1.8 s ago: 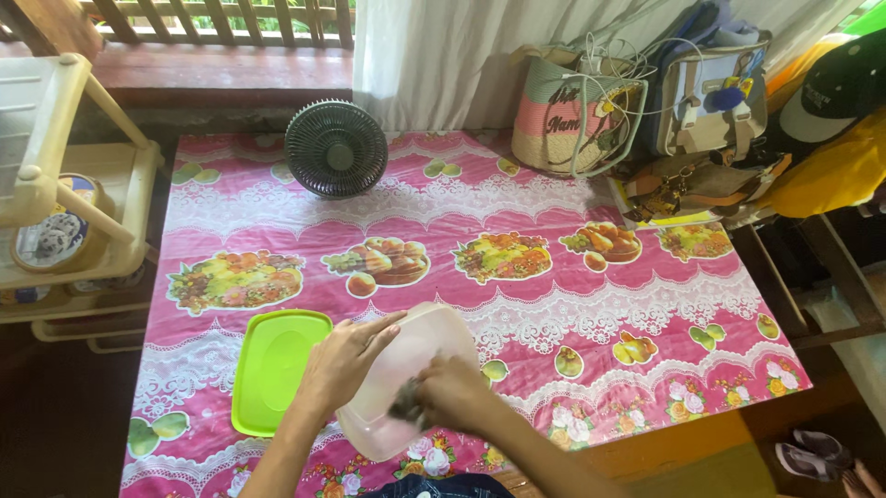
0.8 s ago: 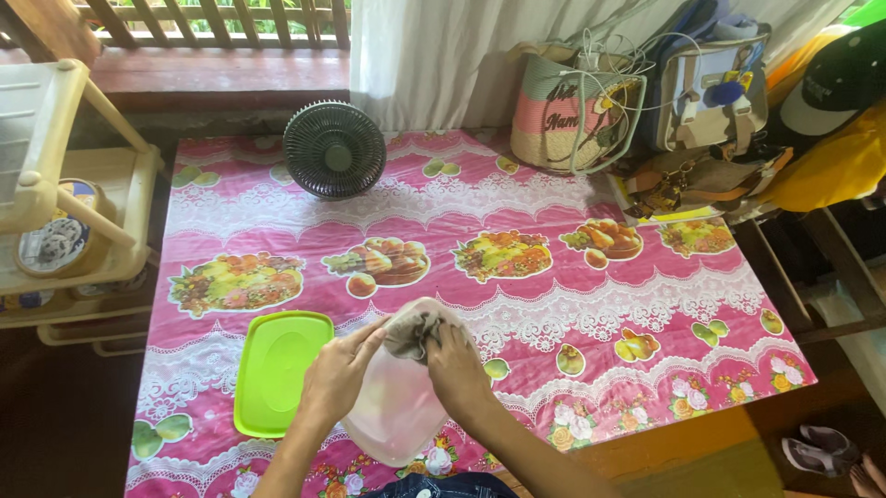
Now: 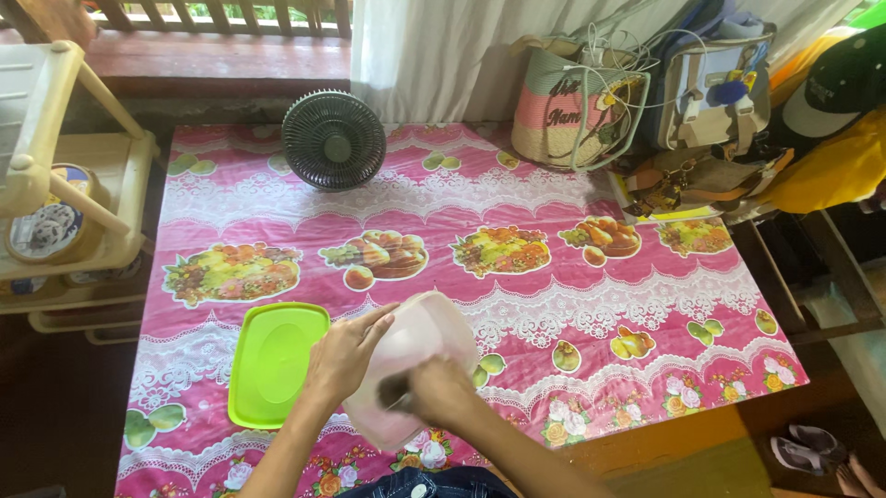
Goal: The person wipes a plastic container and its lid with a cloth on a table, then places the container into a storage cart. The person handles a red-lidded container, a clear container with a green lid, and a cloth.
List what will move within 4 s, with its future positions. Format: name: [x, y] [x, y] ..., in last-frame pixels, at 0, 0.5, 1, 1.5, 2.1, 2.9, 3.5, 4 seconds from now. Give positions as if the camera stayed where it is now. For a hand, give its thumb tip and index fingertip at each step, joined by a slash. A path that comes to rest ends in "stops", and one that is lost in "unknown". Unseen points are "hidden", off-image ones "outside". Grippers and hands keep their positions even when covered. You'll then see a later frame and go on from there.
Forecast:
clear plastic container: [410, 369] [401, 370] [392, 370] [410, 371] [423, 369] [417, 339] [424, 355] [414, 359]
gray cloth: [395, 391] [408, 387] [413, 360] [427, 329] [426, 321] [383, 386] [397, 330] [425, 323]
right hand: [398, 410]/[395, 400] [413, 392]/[423, 379] [433, 374]/[432, 346] [444, 349]/[442, 332] [440, 339]/[438, 308] [381, 395]/[361, 384] [411, 351]/[398, 318] [437, 331]/[439, 326]

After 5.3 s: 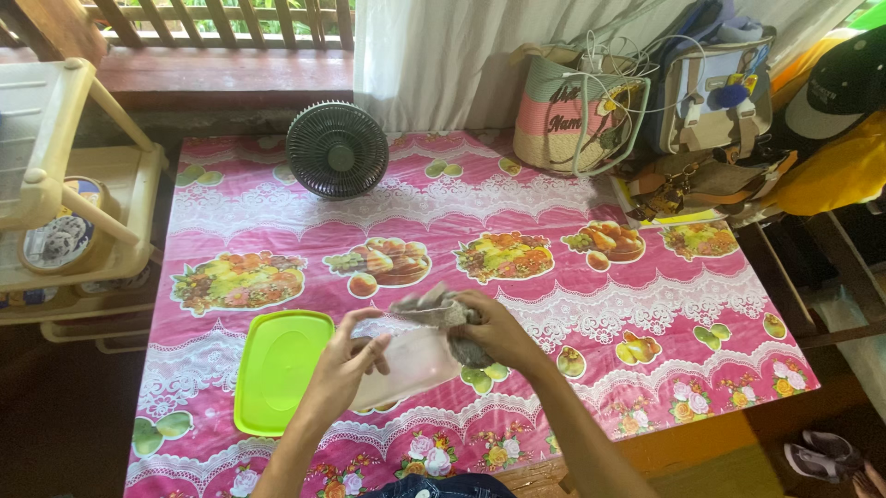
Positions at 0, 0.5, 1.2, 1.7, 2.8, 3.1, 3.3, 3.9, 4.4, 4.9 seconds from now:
clear plastic container: [401, 353] [413, 360] [410, 351] [402, 348] [402, 360] [407, 383] [403, 386] [426, 335] stops
gray cloth: [454, 325] [412, 321] [406, 346] [397, 360] [473, 352] [486, 357] [486, 369] [426, 329] [413, 340] [410, 334]
left hand: [386, 335]/[383, 317] [399, 341]/[415, 336] [392, 328]/[403, 320] [381, 329]/[390, 321] [367, 348]/[386, 355] [357, 365]/[372, 374] [375, 366]/[377, 384] [407, 349]/[416, 326] [403, 355]/[411, 329] [402, 354]/[409, 329]
right hand: [450, 332]/[445, 304] [406, 360]/[411, 328] [409, 379]/[412, 322] [395, 391]/[397, 366] [445, 310]/[433, 298] [449, 352]/[443, 335] [444, 373]/[447, 359] [415, 346]/[431, 337] [416, 355]/[421, 345] [412, 357]/[416, 342]

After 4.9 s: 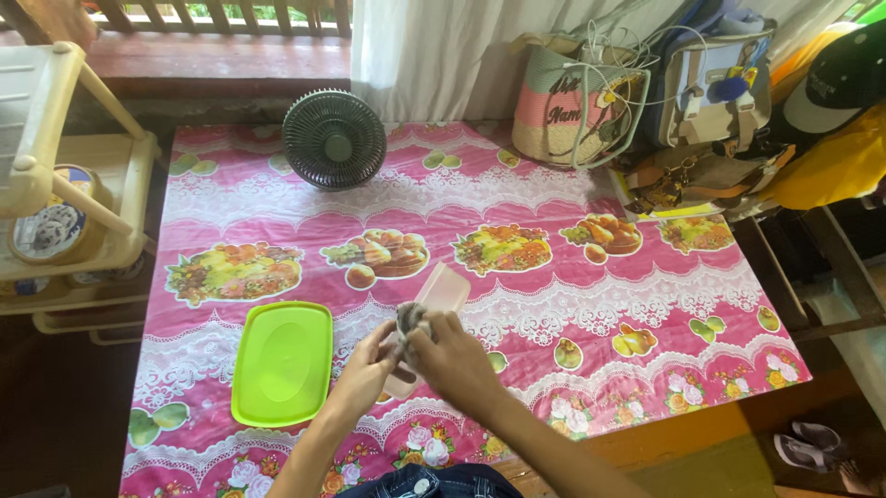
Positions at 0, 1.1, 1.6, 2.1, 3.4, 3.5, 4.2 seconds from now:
clear plastic container: [424, 329] [411, 335] [413, 352] [411, 347] [428, 335] [429, 333] [428, 344]
gray cloth: [411, 326] [461, 345] [469, 345] [474, 344] [454, 324] [423, 335] [490, 343]
left hand: [402, 346]/[410, 321] [405, 345]/[411, 341] [406, 353]/[411, 351] [407, 352]/[412, 348] [418, 339]/[430, 345] [414, 334]/[425, 332] [404, 352]/[419, 352]
right hand: [413, 350]/[416, 335] [439, 295]/[443, 287] [455, 288]/[454, 292] [459, 287]/[455, 293] [445, 294]/[451, 291] [422, 323]/[430, 310] [457, 285]/[451, 291]

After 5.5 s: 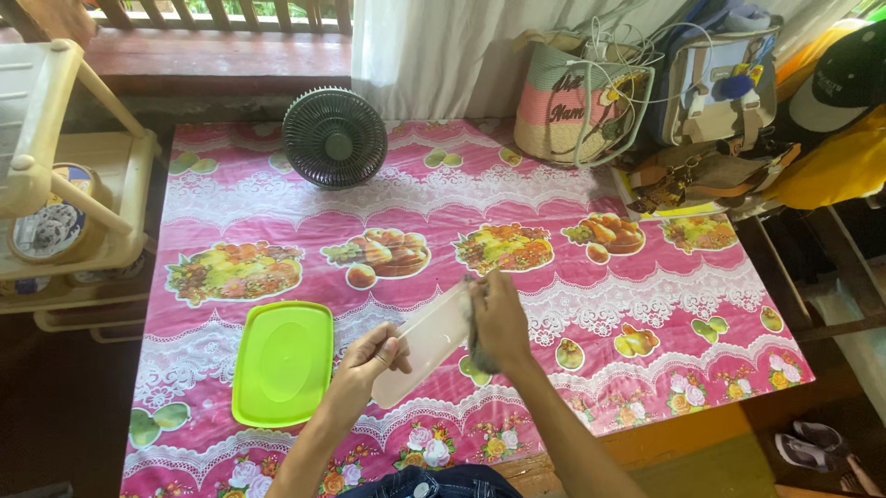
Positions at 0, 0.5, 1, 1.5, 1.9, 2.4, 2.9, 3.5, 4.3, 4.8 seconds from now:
clear plastic container: [424, 342] [421, 343] [420, 348] [412, 359] [416, 338] [438, 339] [428, 339] [416, 351] [428, 339] [420, 343]
gray cloth: [478, 332] [486, 338] [468, 330] [483, 338] [443, 324] [467, 300] [464, 315] [486, 349] [474, 333] [473, 341]
left hand: [395, 338]/[402, 353] [392, 345]/[397, 360] [404, 344]/[406, 358] [380, 351]/[385, 373] [412, 347]/[418, 350] [409, 338]/[417, 341] [404, 346]/[411, 351] [397, 361]/[401, 354] [419, 332]/[422, 334] [409, 339]/[412, 345]
right hand: [469, 273]/[476, 279] [476, 280]/[480, 286] [459, 294]/[461, 301] [458, 292]/[466, 303] [433, 287]/[444, 288] [467, 278]/[466, 266] [463, 288]/[465, 279] [452, 288]/[453, 296] [469, 277]/[477, 286] [468, 279]/[469, 291]

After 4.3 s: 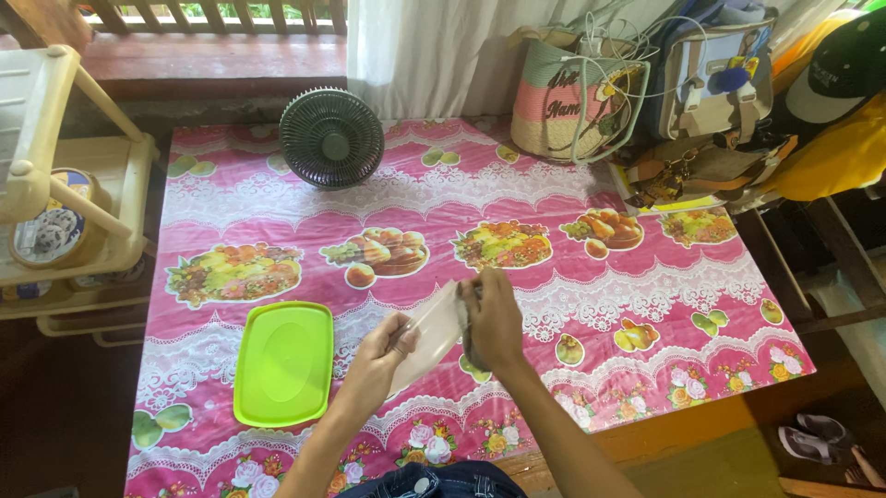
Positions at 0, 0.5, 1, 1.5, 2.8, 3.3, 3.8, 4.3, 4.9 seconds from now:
gray cloth: [469, 332] [468, 340] [462, 337] [413, 351] [417, 381] [411, 360] [447, 343] [431, 293] [458, 312]
left hand: [414, 333]/[418, 335] [405, 341]/[408, 346] [386, 332]/[393, 334] [362, 323]/[372, 330] [344, 329]/[352, 339] [349, 327]/[360, 335] [368, 335]/[375, 343] [373, 339]/[375, 354] [383, 325]/[389, 336]
right hand: [462, 277]/[470, 286] [461, 279]/[463, 291] [462, 279]/[461, 290] [411, 345]/[417, 334] [420, 384]/[423, 370] [419, 346]/[426, 337] [437, 289]/[443, 296] [414, 316]/[415, 293] [450, 301]/[442, 277]

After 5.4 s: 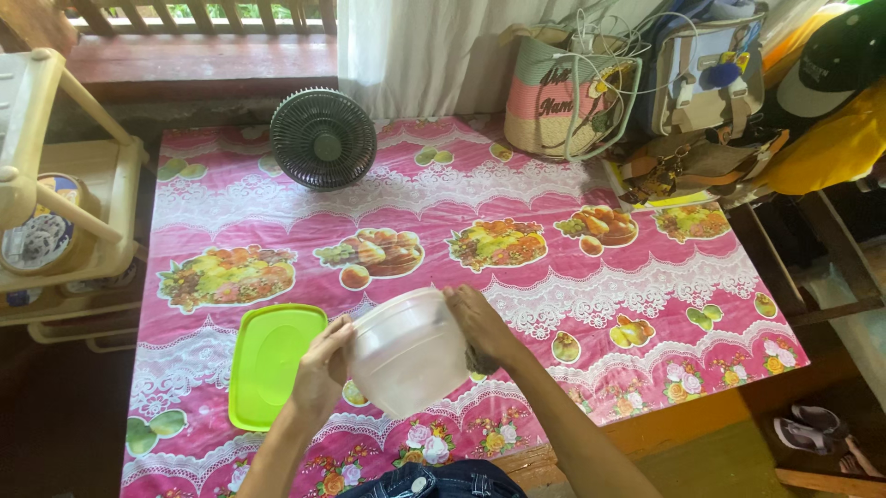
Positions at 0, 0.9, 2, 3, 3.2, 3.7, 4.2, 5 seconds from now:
clear plastic container: [406, 351] [409, 360] [398, 363] [392, 323] [385, 333] [387, 334] [406, 336] [389, 325]
gray cloth: [478, 357] [444, 298] [424, 301] [394, 334] [439, 300] [434, 302] [406, 311] [414, 338]
left hand: [347, 327]/[357, 331] [345, 322]/[367, 333] [331, 325]/[347, 341] [314, 339]/[342, 328] [310, 345]/[341, 327] [307, 344]/[341, 324] [339, 310]/[362, 324] [398, 347]/[399, 353]
right hand: [447, 288]/[450, 308] [440, 301]/[443, 289] [422, 296]/[424, 291] [398, 363]/[404, 353] [435, 313]/[441, 310] [433, 316]/[437, 315] [399, 337]/[407, 328] [406, 325]/[408, 323]

